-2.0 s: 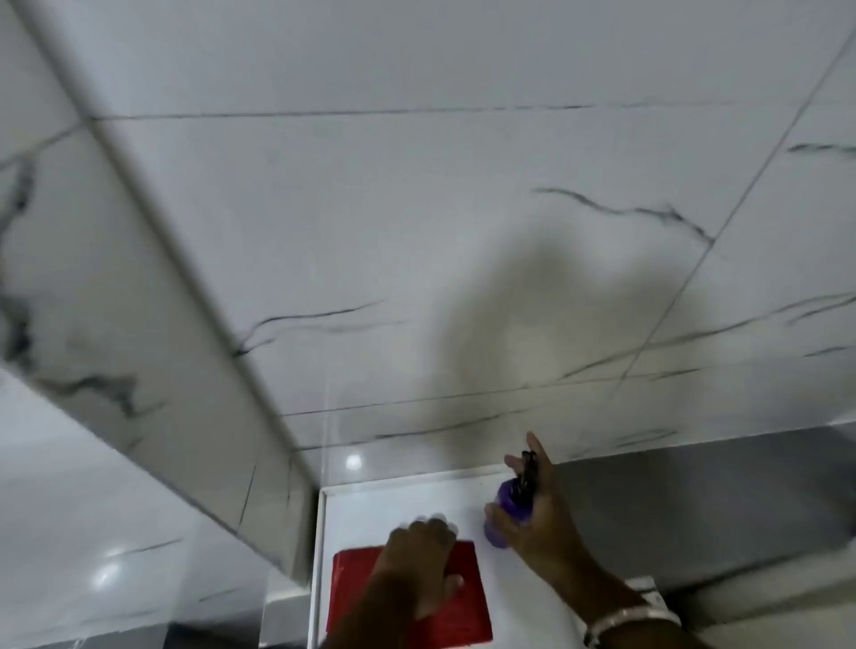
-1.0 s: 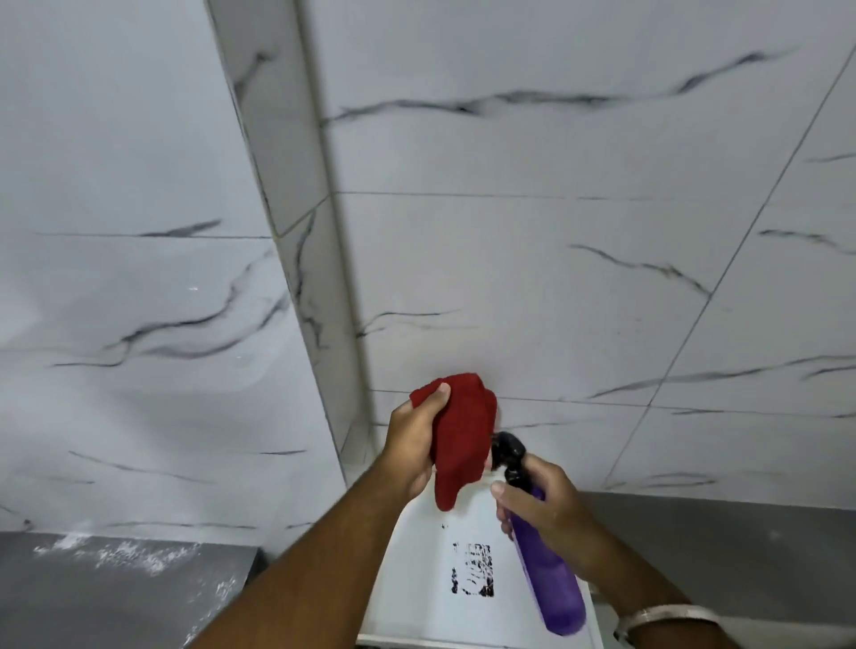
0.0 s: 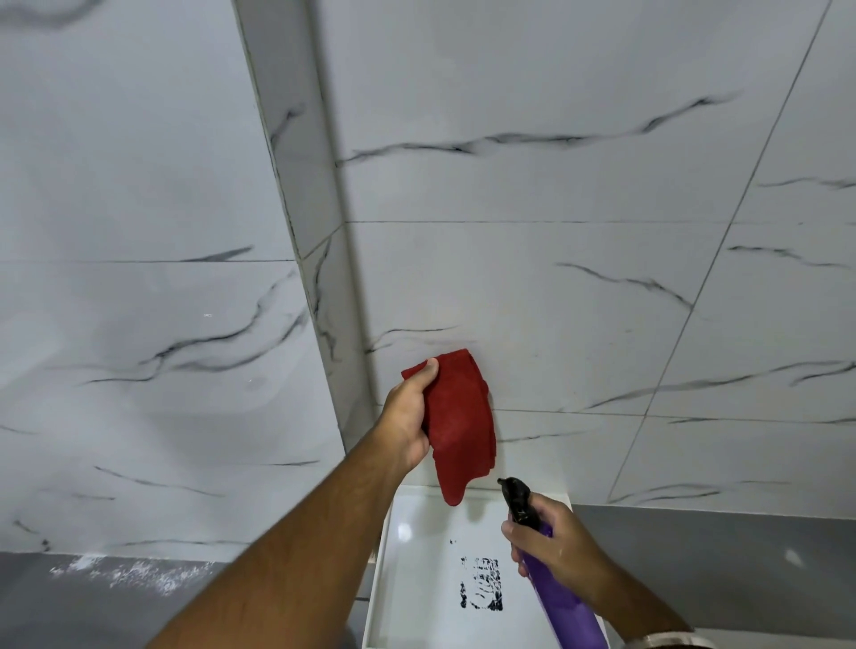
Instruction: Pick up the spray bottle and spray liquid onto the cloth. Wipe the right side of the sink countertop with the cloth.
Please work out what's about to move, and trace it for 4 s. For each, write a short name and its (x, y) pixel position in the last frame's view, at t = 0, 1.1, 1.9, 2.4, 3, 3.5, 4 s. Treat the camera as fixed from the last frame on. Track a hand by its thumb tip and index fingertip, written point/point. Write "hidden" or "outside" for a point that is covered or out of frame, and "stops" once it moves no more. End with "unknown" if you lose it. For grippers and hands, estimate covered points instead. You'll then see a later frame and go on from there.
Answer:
red cloth: (459, 422) (450, 442) (386, 526) (86, 599) (55, 637) (66, 597) (51, 593)
purple spray bottle: (551, 578) (552, 536) (546, 539) hidden hidden hidden hidden
left hand: (439, 363)/(457, 377) (425, 388)/(443, 398) (334, 490)/(356, 471) (12, 631)/(22, 611) outside outside outside
right hand: (503, 525)/(505, 522) (531, 512)/(533, 497) (412, 587)/(403, 552) (119, 594)/(121, 572) outside/(42, 623) (68, 614)/(71, 575) (24, 610)/(33, 569)

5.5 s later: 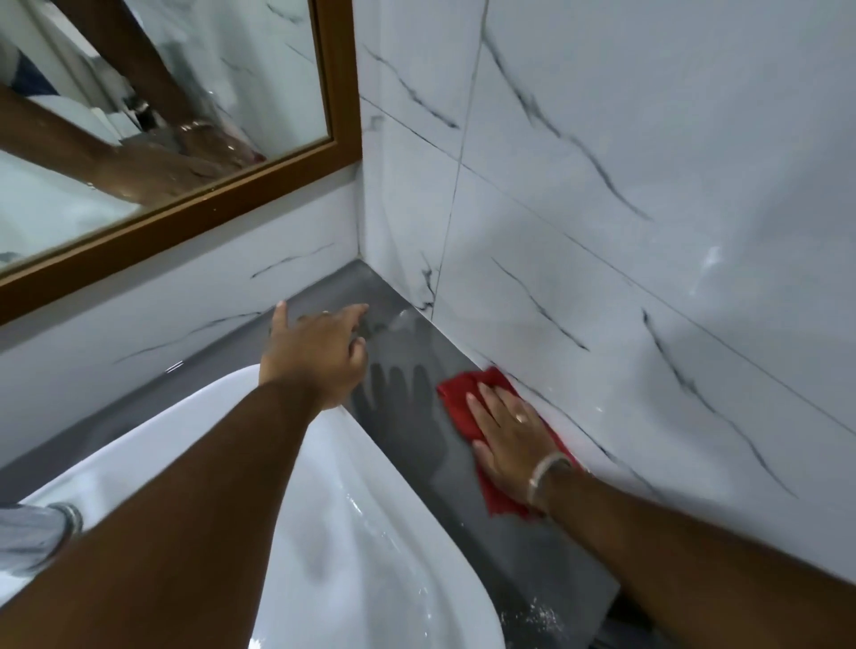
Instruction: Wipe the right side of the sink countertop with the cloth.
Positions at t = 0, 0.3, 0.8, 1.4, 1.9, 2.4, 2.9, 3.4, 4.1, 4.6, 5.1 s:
red cloth: (502, 435) (443, 379) (580, 517) (545, 492) (575, 546) (546, 634) (546, 634) (529, 635) outside outside outside
left hand: (357, 333)/(361, 303) (354, 330)/(361, 301) (418, 384)/(402, 334) (419, 378)/(404, 327) (416, 374)/(400, 327) (423, 377)/(405, 330) (425, 381)/(406, 335) outside outside outside outside
right hand: (471, 435)/(469, 390) (431, 394)/(422, 350) (552, 522)/(538, 468) (515, 507)/(495, 457) (552, 583)/(530, 520) outside/(503, 631) outside outside/(483, 643) outside outside/(501, 645) outside

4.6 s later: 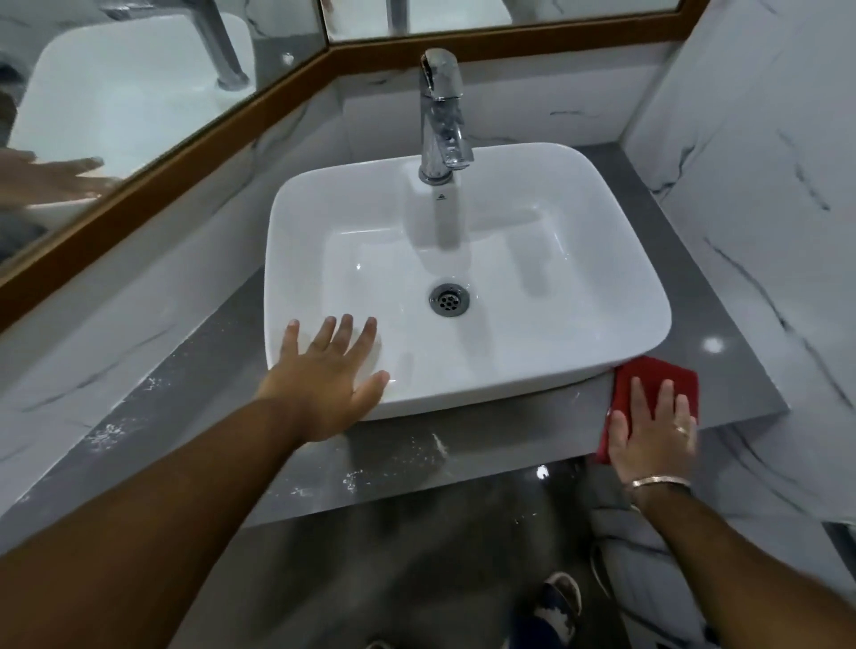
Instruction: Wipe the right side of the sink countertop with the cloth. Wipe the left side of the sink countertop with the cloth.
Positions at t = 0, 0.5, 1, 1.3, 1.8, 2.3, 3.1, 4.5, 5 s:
red cloth: (650, 404) (375, 470) (497, 446) (428, 477) (495, 446) (701, 387) (581, 426) (270, 458) (272, 293)
left hand: (382, 370)/(371, 316) (381, 368)/(372, 314) (381, 367)/(372, 315) (378, 369)/(368, 315) (376, 368)/(362, 314) (376, 369)/(361, 319) (373, 368)/(360, 316) outside outside
right hand: (604, 419)/(625, 394) (375, 516)/(361, 466) (443, 450)/(451, 413) (442, 520)/(411, 479) (460, 471)/(448, 423) (685, 415)/(686, 379) (573, 466)/(565, 419) (247, 485)/(240, 438) (244, 290)/(276, 261)

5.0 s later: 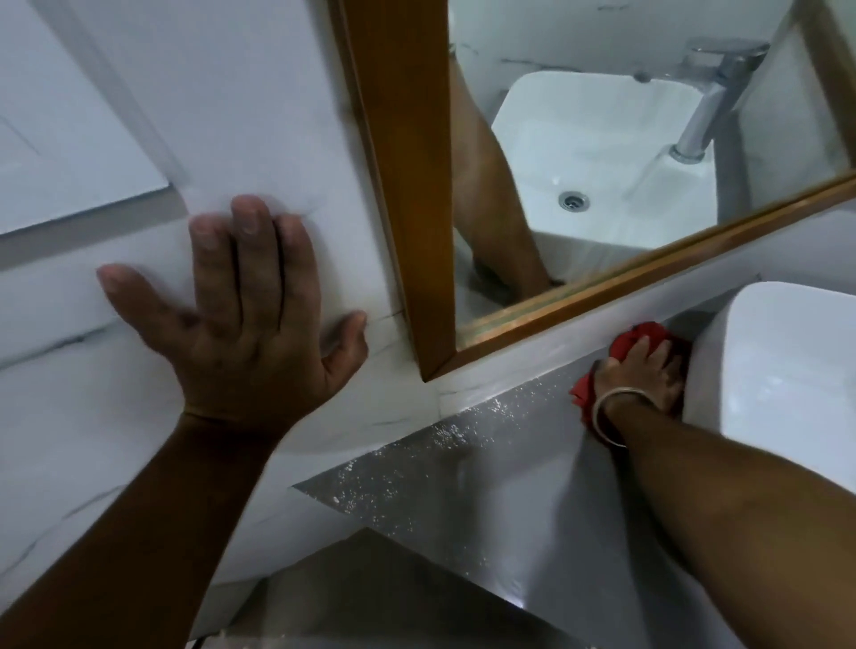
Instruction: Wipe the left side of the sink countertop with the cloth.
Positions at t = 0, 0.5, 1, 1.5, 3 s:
red cloth: (631, 375) (418, 507) (620, 398) (417, 505) (400, 500)
left hand: (348, 299)/(260, 202) (346, 296)/(260, 197) (349, 298)/(267, 208) (343, 297)/(271, 213) (345, 298)/(312, 213)
right hand: (606, 359)/(649, 344) (392, 533)/(382, 480) (598, 389)/(631, 365) (381, 526)/(373, 472) (391, 535)/(353, 494)

